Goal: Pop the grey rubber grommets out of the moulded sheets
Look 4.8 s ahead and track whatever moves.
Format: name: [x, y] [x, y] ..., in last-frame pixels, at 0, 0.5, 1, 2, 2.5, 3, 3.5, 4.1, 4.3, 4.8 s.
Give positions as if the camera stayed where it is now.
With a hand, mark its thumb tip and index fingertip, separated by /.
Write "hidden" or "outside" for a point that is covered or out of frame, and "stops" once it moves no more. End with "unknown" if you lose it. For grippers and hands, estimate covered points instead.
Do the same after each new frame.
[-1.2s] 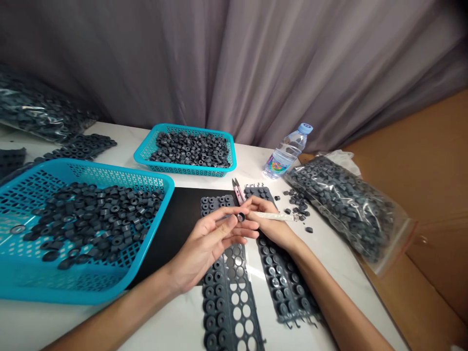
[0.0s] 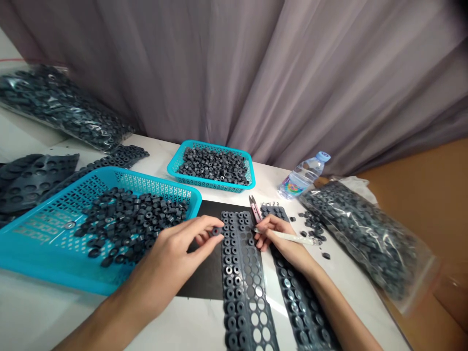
grey rubber grommet: [217, 231] [193, 212] hidden hidden hidden hidden hidden hidden hidden hidden
left hand: [222, 235]/[224, 228] [195, 222]/[195, 213] [243, 227]/[249, 225] [243, 230]/[246, 228] [244, 230]/[248, 228] [244, 230]/[248, 227] [246, 230]/[247, 232] [250, 220]/[248, 216] [251, 222]/[252, 219] [249, 219]/[251, 215]

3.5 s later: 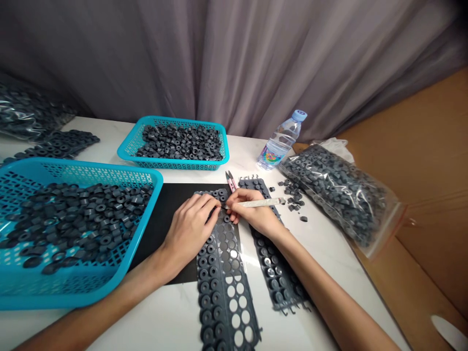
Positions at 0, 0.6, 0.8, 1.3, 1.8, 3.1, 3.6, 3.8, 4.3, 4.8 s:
white pen-shaped craft knife: [258, 203] [255, 206] [258, 206] [261, 208] [260, 208] [262, 207] [273, 204] [267, 195] [262, 189] [260, 192]
left hand: [218, 208]/[221, 210] [216, 197]/[216, 193] [217, 200]/[221, 196] [215, 197]/[220, 192] [215, 201]/[219, 191] [201, 196]/[204, 197] [217, 203]/[224, 188] [221, 201]/[226, 196] [220, 199]/[224, 198] [221, 201]/[226, 194]
right hand: [229, 205]/[229, 206] [231, 205]/[229, 206] [230, 205]/[229, 205] [231, 203]/[230, 205] [230, 203]/[230, 205] [230, 197]/[231, 200] [241, 188]/[243, 188] [237, 186]/[241, 187] [234, 192]/[237, 193] [233, 196]/[235, 195]

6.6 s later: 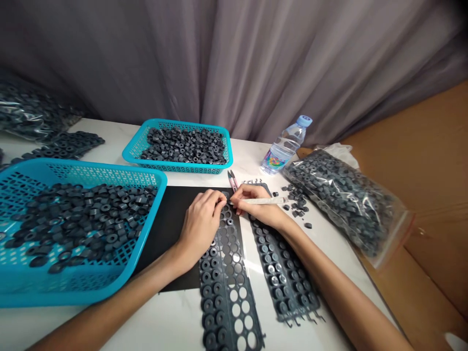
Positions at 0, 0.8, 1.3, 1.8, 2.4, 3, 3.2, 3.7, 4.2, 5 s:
white pen-shaped craft knife: [260, 201] [266, 200] [263, 201] [272, 195] [272, 197] [271, 197] [271, 197] [272, 197] [272, 197] [245, 246]
grey rubber grommet: hidden [226, 202] [228, 201] [230, 201] [248, 217] [250, 215] [250, 215] [251, 216] [253, 214] [255, 216]
left hand: [223, 201]/[225, 204] [225, 206]/[228, 200] [220, 196]/[221, 201] [230, 199]/[233, 196] [245, 210]/[252, 208] [248, 210]/[254, 206] [246, 210]/[254, 206] [248, 210]/[256, 206] [252, 212]/[254, 206] [260, 218]/[254, 209]
right hand: [233, 202]/[234, 202] [239, 203]/[238, 200] [235, 204]/[237, 202] [240, 194]/[240, 195] [239, 195]/[239, 197] [239, 196]/[239, 198] [240, 196]/[239, 198] [241, 196]/[239, 198] [240, 196]/[239, 197] [231, 203]/[222, 189]

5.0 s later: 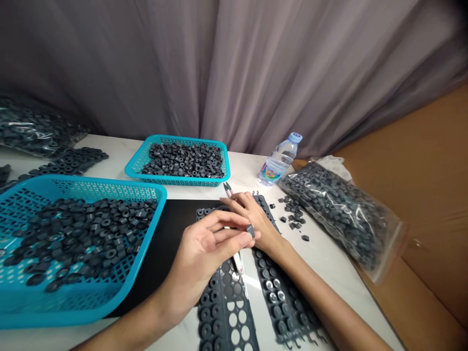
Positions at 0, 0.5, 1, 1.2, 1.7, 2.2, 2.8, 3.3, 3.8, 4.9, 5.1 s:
pink thread snips: [230, 194] [233, 197] [233, 196] [234, 195] [254, 189] [253, 204] [245, 207] stops
grey rubber grommet: [250, 231] [252, 233] [254, 235] [254, 235] [244, 226] [231, 214] stops
left hand: [254, 233]/[249, 224] [256, 236]/[253, 227] [254, 235]/[253, 232] [256, 236]/[251, 231] [250, 231]/[240, 222] [234, 218]/[226, 213] [228, 217]/[224, 210] [225, 219]/[226, 216] stops
right hand: [229, 216]/[220, 202] [235, 205]/[232, 205] [238, 211]/[228, 192] [245, 201]/[235, 191] [258, 185]/[241, 189] [259, 205]/[248, 214] [255, 211]/[237, 206] [253, 212]/[235, 208] [252, 213]/[232, 205] [250, 210]/[231, 207] [248, 209]/[230, 207]

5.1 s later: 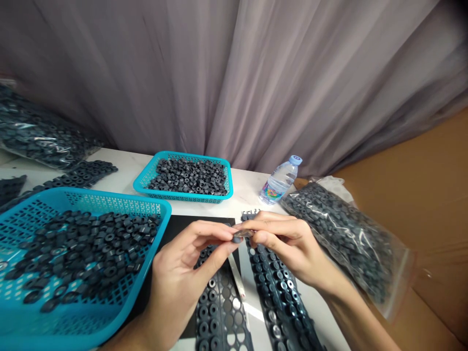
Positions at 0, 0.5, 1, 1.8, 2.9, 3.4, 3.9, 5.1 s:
white pen-shaped craft knife: [235, 271] [235, 271] [235, 271] [235, 271] [235, 271] [234, 269] [232, 241] [256, 239]
pink thread snips: [248, 234] [249, 212] [237, 222] [233, 225] [232, 220] stops
left hand: [229, 241]/[231, 241] [233, 241]/[229, 239] [233, 241]/[231, 232] [236, 243]/[229, 235] [214, 240]/[217, 233] [219, 243]/[219, 234] [219, 240]/[221, 235] [217, 238]/[220, 236]
right hand: [252, 233]/[234, 230] [252, 213]/[239, 214] [240, 224]/[234, 215] [237, 228]/[237, 231] [284, 220]/[284, 224] [227, 250]/[230, 236] [245, 221]/[233, 211] [231, 233]/[231, 233]

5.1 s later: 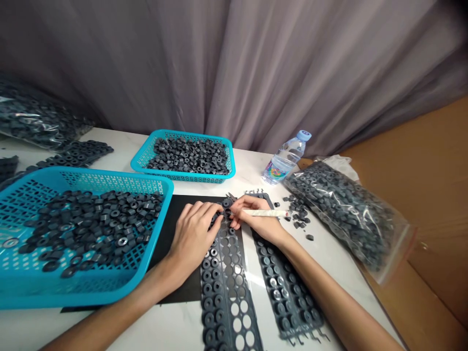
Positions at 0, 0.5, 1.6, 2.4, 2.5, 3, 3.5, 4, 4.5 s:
left hand: [219, 216]/[223, 214] [220, 215]/[224, 210] [220, 212]/[222, 212] [223, 217]/[227, 209] [223, 217]/[227, 210] [221, 212]/[223, 214] [222, 218]/[227, 212] [223, 219]/[228, 213] [216, 202]/[215, 205]

